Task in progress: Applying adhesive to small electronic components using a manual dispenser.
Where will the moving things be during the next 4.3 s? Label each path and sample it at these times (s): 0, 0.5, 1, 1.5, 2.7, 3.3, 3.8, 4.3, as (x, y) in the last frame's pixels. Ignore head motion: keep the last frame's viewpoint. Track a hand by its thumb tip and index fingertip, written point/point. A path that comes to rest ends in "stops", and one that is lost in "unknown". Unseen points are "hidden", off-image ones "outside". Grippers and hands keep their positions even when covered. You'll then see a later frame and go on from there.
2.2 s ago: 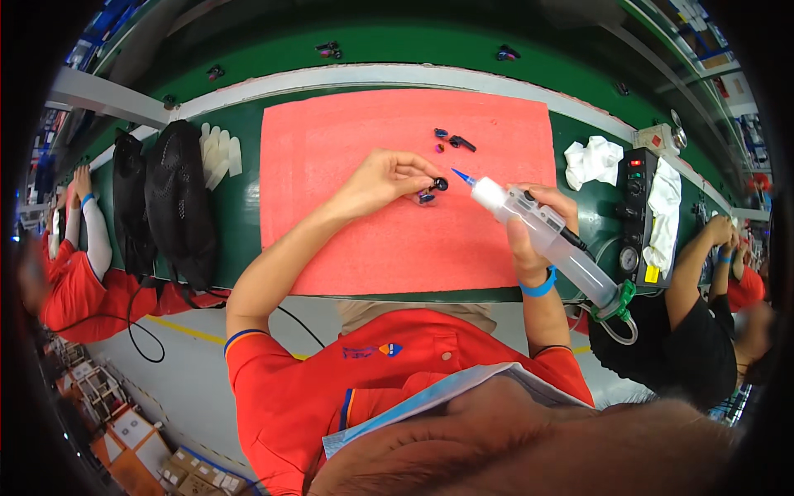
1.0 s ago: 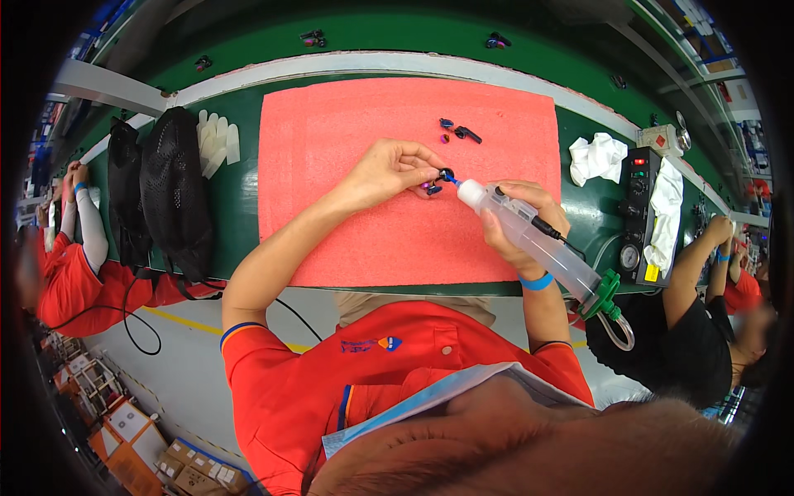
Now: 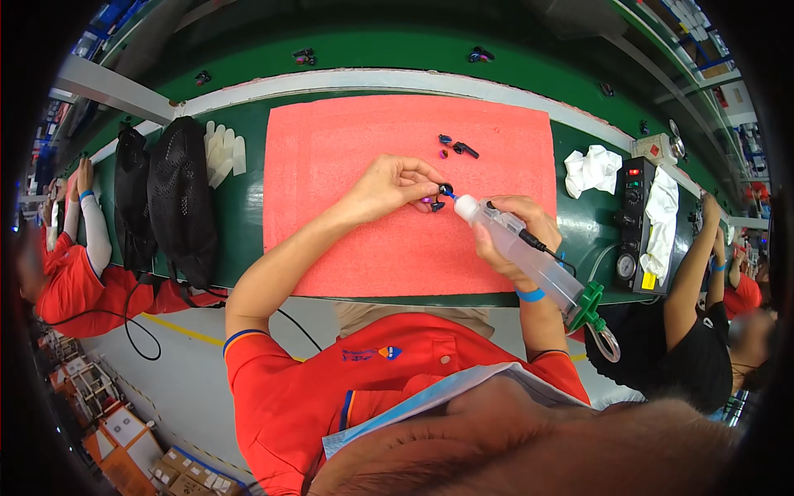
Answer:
clear adhesive syringe with blue tip: (524, 254) (529, 254) (546, 259) (542, 256) (548, 247) (543, 247) (542, 249) hidden
black earbud assembly with magenta part: (439, 196) (440, 187) (451, 120) (428, 53) (391, 48) stops
black earbud assembly with magenta part: (480, 55) (480, 55) (480, 55) (480, 55) (449, 137) (441, 153) (443, 155) (432, 162)
left hand: (435, 187)/(441, 182) (430, 181)/(436, 177) (429, 109)/(429, 104) (414, 38)/(420, 33) (433, 126)/(432, 129) (427, 160)/(427, 157) (423, 161)/(422, 158) (415, 159)/(413, 154)
right hand: (478, 223)/(501, 200) (481, 220)/(507, 197) (506, 229)/(545, 204) (500, 224)/(538, 201) (512, 215)/(543, 190) stops

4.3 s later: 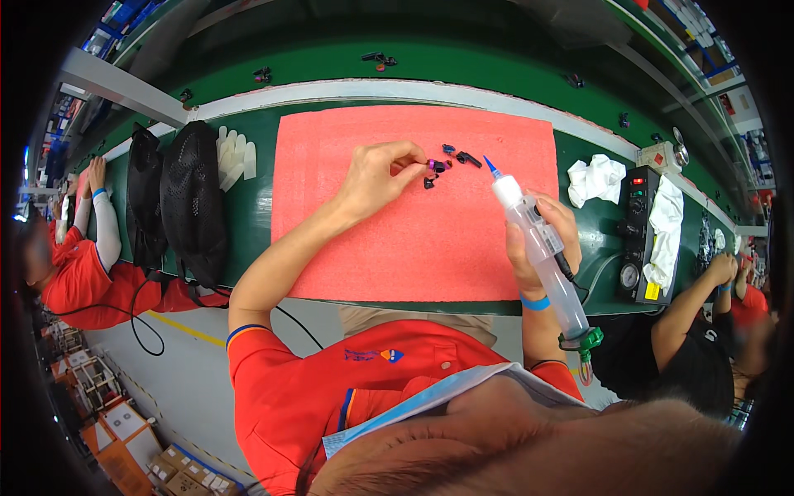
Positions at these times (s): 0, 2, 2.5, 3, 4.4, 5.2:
black earbud assembly with magenta part: (434, 171) (454, 193) (455, 188) (443, 201) hidden (453, 200)
left hand: (421, 169)/(419, 163) (437, 191)/(434, 189) (438, 189)/(434, 187) (439, 193)/(442, 187) unknown

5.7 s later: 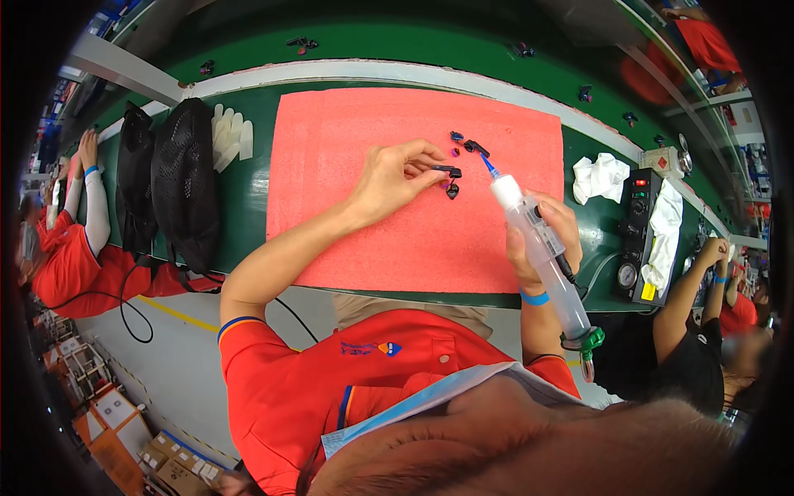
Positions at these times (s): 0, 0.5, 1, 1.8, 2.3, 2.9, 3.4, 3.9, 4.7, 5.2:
clear adhesive syringe with blue tip: (541, 254) (555, 257) (564, 259) (556, 257) (554, 253) (547, 250) (548, 253) (542, 247) (534, 241) (534, 243)
black earbud assembly with magenta part: (450, 179) (476, 129) (445, 47) (403, 44) stops
black earbud assembly with magenta part: (522, 50) (522, 50) (522, 50) (508, 44) (485, 114) (443, 162) (447, 176) (458, 181) stops
left hand: (440, 174)/(439, 160) (451, 118)/(451, 106) (432, 38)/(430, 32) (486, 54)/(495, 49) (445, 106)/(455, 99) (430, 159)/(423, 158) (431, 178)/(430, 171) (439, 181)/(439, 178) (440, 182)/(441, 181) unknown
right hand: (509, 228)/(545, 201) (522, 224)/(557, 205) (531, 233)/(570, 211) (519, 226)/(558, 207) (522, 221)/(554, 201) (510, 224)/(542, 200) (508, 229)/(538, 201) (497, 221)/(525, 196) (487, 212)/(512, 192) (487, 213)/(511, 195)

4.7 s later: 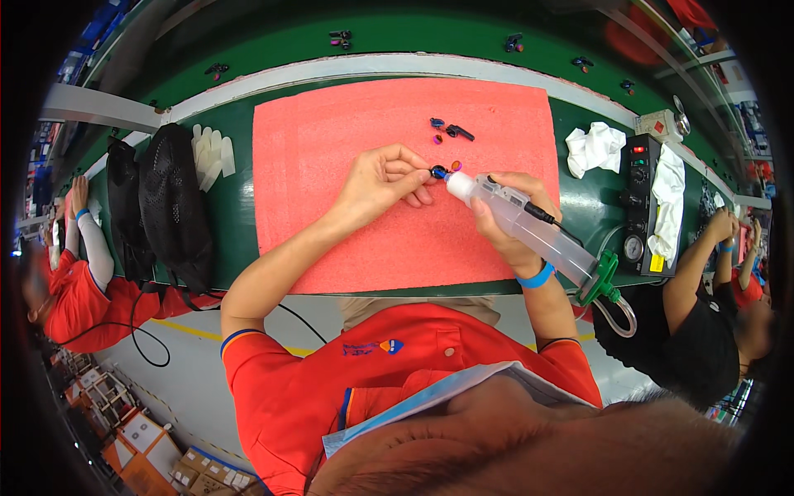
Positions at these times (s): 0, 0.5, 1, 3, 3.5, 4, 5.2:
clear adhesive syringe with blue tip: (527, 226) (528, 228) (527, 225) hidden (522, 242) (517, 241) (539, 241)
black earbud assembly with magenta part: (443, 171) (443, 172) (443, 173) (428, 185) (428, 185) (424, 183) hidden

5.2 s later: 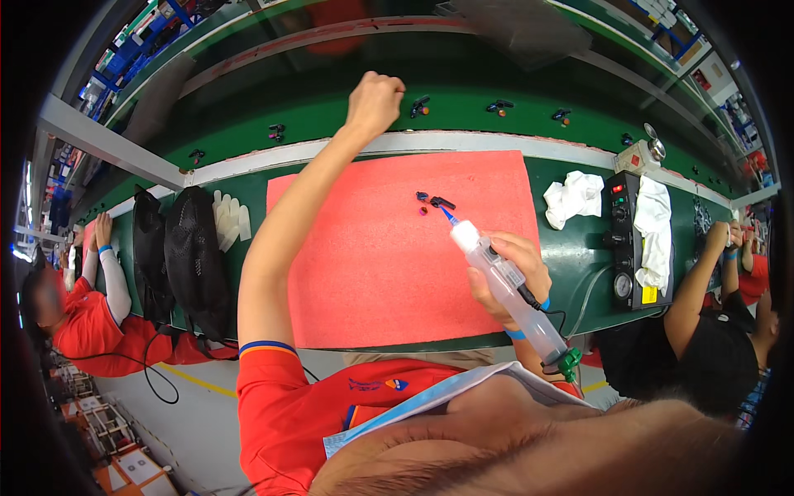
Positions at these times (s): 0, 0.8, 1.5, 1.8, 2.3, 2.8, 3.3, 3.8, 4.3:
clear adhesive syringe with blue tip: (510, 291) (514, 291) (514, 279) (510, 278) (510, 278) (513, 275) (532, 280) (517, 286) hidden
black earbud assembly with magenta part: (419, 108) (427, 196) (434, 227) (435, 229) (435, 231) (434, 233) (433, 235) (422, 241) (424, 243)
left hand: (400, 94)/(399, 89) (410, 190)/(410, 190) (422, 231)/(423, 229) (423, 233)/(424, 231) unknown
right hand: (471, 271)/(497, 241) (472, 272)/(498, 244) (468, 256)/(488, 234) (462, 255)/(482, 234) (463, 257)/(482, 234) (464, 254)/(485, 231) (499, 260)/(532, 232) (470, 269)/(494, 241) unknown

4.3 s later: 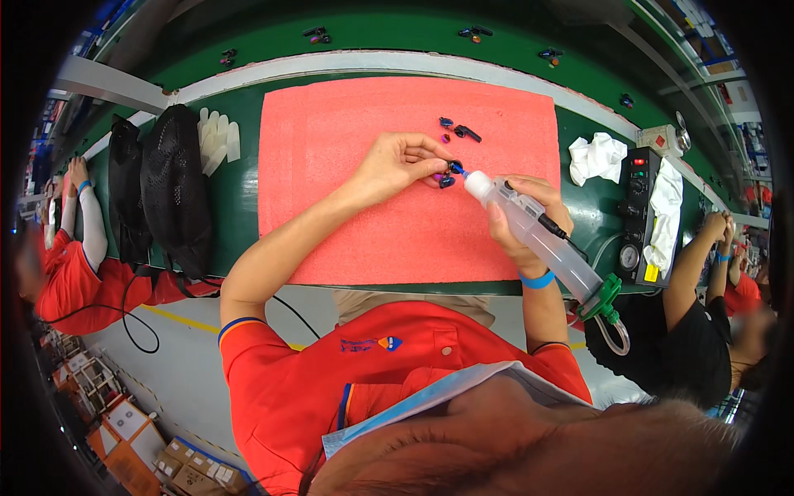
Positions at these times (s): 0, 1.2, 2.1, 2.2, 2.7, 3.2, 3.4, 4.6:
clear adhesive syringe with blue tip: hidden (533, 236) (545, 240) (550, 239) (524, 239) (526, 233) (528, 233) (543, 231)
black earbud assembly with magenta part: (449, 172) hidden (443, 151) (442, 125) (382, 29) (364, 29) stops
black earbud assembly with magenta part: (474, 33) (474, 33) (474, 33) (474, 33) (474, 33) hidden hidden (458, 163)

